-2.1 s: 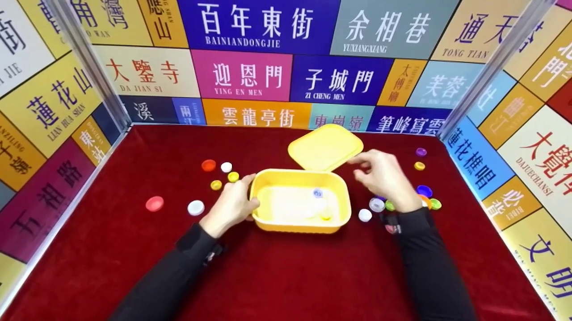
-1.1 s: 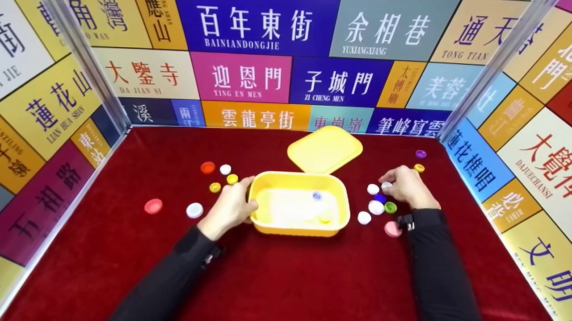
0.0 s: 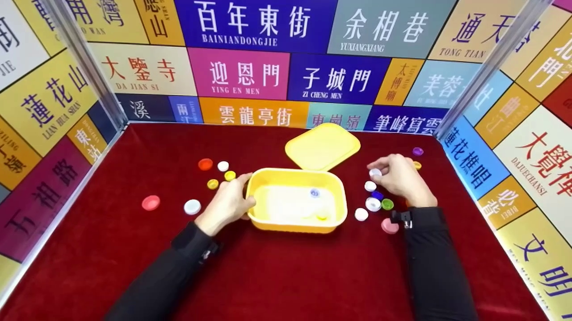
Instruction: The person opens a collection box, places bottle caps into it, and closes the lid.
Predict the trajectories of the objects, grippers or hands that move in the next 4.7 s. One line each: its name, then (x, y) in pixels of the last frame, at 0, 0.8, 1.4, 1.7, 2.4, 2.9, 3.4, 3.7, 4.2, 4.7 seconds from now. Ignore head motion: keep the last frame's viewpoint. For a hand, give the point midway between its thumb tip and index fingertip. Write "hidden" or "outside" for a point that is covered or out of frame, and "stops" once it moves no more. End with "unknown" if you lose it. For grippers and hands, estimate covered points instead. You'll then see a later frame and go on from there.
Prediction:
small white bottle cap: (375, 174) (322, 190) (318, 199) stops
right hand: (374, 169) (322, 188) (318, 194) (317, 190) (339, 168) (360, 167) (367, 178) (368, 180) (370, 181) (367, 176)

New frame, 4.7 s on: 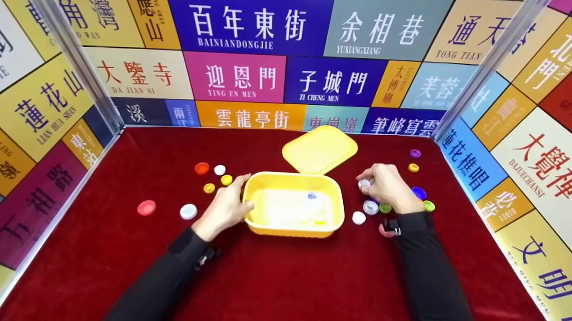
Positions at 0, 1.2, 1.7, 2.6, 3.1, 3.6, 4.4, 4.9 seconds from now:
small white bottle cap: (364, 185) (311, 206) (306, 212) stops
right hand: (365, 179) (311, 202) (306, 211) (312, 200) (331, 182) (359, 179) (376, 194) (376, 193)

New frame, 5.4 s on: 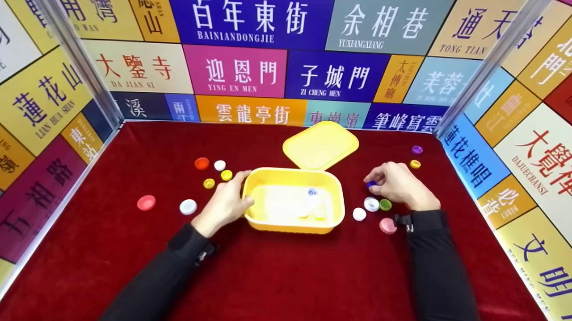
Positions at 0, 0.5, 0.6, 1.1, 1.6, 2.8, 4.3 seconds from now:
dark blue bottle cap: (371, 185) (357, 174) (351, 175) (320, 196) (314, 214) (311, 221) (311, 221)
right hand: (372, 182) (357, 173) (351, 173) (320, 195) (319, 208) (327, 178) (412, 144)

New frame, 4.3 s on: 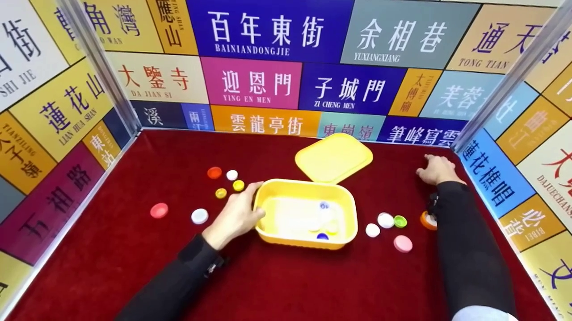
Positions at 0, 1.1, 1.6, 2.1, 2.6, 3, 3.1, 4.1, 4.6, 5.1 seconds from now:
purple bottle cap: hidden (407, 166) (373, 172) (338, 203) (326, 221) (326, 226) stops
right hand: (428, 159) (407, 160) (372, 169) (338, 200) (324, 222) (324, 220) (324, 219) (336, 197) (351, 182) (385, 167)

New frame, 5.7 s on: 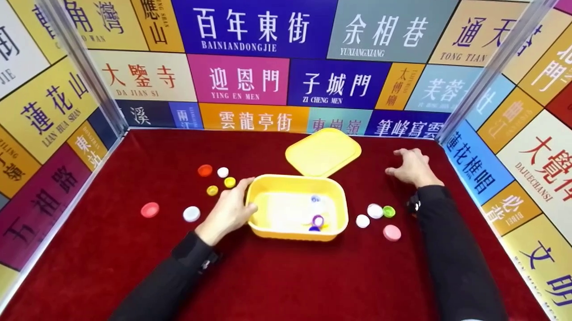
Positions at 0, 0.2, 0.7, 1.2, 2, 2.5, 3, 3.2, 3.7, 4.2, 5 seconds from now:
yellow bottle cap: hidden hidden hidden hidden (371, 171) (333, 194) (319, 213) (316, 217) stops
right hand: (394, 158) (400, 161) (408, 168) (402, 169) (369, 169) (333, 193) (318, 207) (319, 206) (323, 202) (343, 184) (371, 200)

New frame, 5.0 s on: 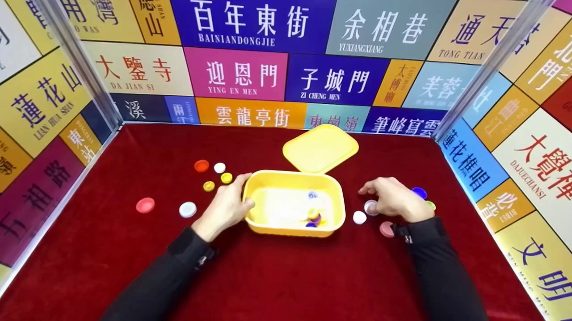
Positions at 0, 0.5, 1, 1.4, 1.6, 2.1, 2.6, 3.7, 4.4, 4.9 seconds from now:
larger white bottle cap with a gray mark: (371, 208) (369, 207) (367, 201) (357, 187) (349, 186) (317, 201) (289, 216) stops
right hand: (369, 197) (369, 204) (368, 196) (357, 183) (348, 182) (316, 200) (290, 213) (305, 200) (361, 181) (410, 176)

